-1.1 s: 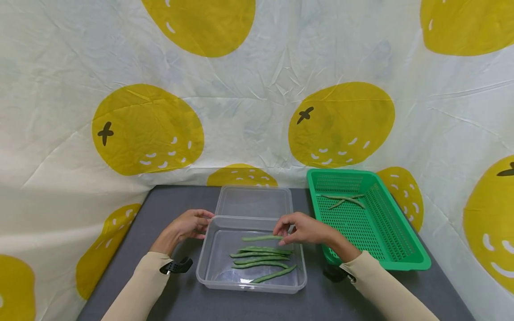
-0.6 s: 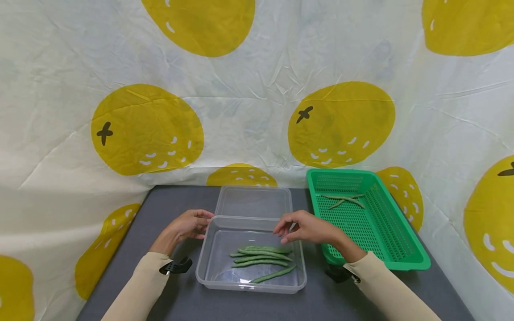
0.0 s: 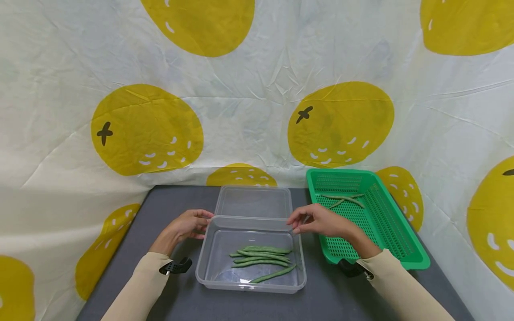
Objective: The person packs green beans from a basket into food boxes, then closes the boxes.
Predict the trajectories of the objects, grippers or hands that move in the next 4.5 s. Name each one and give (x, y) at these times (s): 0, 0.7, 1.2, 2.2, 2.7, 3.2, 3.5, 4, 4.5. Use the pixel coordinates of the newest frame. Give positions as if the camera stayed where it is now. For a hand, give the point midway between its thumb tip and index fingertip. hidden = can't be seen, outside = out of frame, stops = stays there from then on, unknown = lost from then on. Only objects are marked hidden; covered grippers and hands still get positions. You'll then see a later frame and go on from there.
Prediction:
right hand: (297, 230) (318, 212) (327, 200) (344, 196) (347, 200) (353, 205) (354, 208) (354, 211) (350, 206)

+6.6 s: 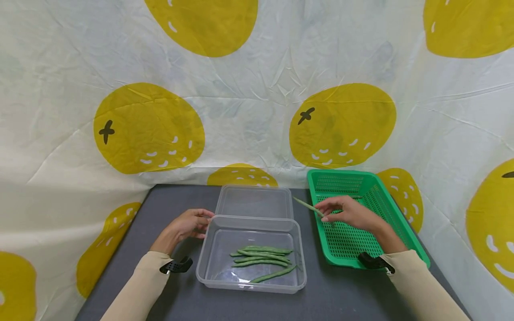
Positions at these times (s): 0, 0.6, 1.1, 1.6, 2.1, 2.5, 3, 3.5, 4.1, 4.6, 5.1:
green bean: (318, 211) (306, 218) (296, 222) (285, 227) (276, 235) (271, 241) (266, 275) stops
right hand: (325, 216) (312, 222) (303, 227) (293, 231) (283, 240) (278, 247) (283, 241) (297, 231) (317, 217) (331, 205) (339, 200)

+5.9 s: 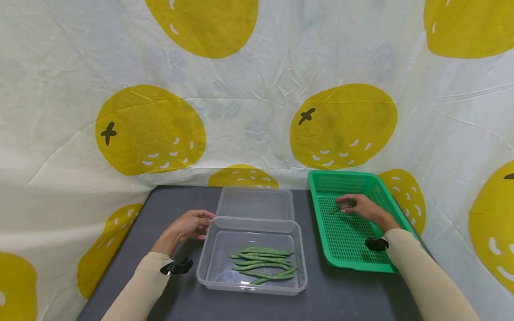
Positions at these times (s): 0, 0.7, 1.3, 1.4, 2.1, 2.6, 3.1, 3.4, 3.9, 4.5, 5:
green bean: (346, 204) (346, 205) (347, 210) (348, 212) (354, 221) (350, 216) (347, 216) (347, 215) (341, 209) (322, 211) (303, 220)
right hand: (346, 207) (345, 208) (349, 212) (349, 214) (357, 223) (353, 218) (348, 216) (349, 217) (344, 212) (325, 214) (307, 225)

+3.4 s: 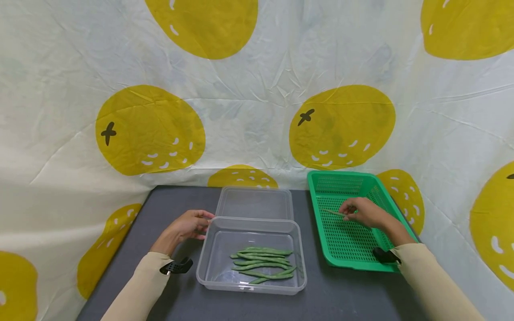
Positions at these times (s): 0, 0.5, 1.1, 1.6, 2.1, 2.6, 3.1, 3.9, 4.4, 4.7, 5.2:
green bean: (345, 216) (340, 210) (321, 212) (302, 220) (284, 231) (274, 236) (262, 251) stops
left hand: (216, 222) (217, 221) (216, 222) (216, 222) (216, 222) (216, 222) (217, 222) (216, 223) (217, 220) (217, 211) (224, 197)
right hand: (348, 217) (342, 213) (324, 215) (306, 225) (290, 234) (277, 240) (277, 234) (286, 219) (291, 203) (297, 192) (299, 188)

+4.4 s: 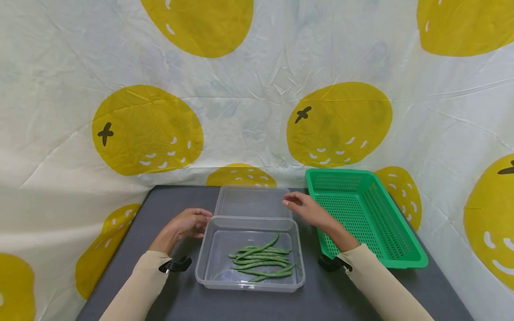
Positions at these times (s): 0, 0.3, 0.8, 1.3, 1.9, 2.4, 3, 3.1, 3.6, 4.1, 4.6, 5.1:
translucent plastic lid: (253, 204) (253, 204) (253, 204) (253, 204) (254, 201) (252, 193) (250, 189) (250, 189) (251, 193) (253, 203) (252, 222) (249, 248)
left hand: (215, 219) (216, 210) (222, 196) (220, 192) (217, 192) (214, 188) (212, 185) (212, 186) (213, 191) (213, 194) (213, 207) (211, 223)
right hand: (289, 201) (295, 190) (297, 186) (298, 191) (299, 191) (299, 186) (299, 183) (301, 184) (302, 189) (302, 187) (298, 198) (296, 220)

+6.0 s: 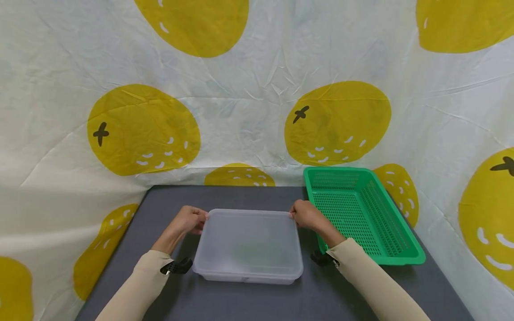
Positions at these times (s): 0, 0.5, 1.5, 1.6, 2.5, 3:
left hand: (212, 219) (211, 231) (208, 242) (210, 232) (252, 232) (241, 227)
right hand: (295, 218) (296, 223) (294, 237) (290, 230) (261, 231) (272, 227)

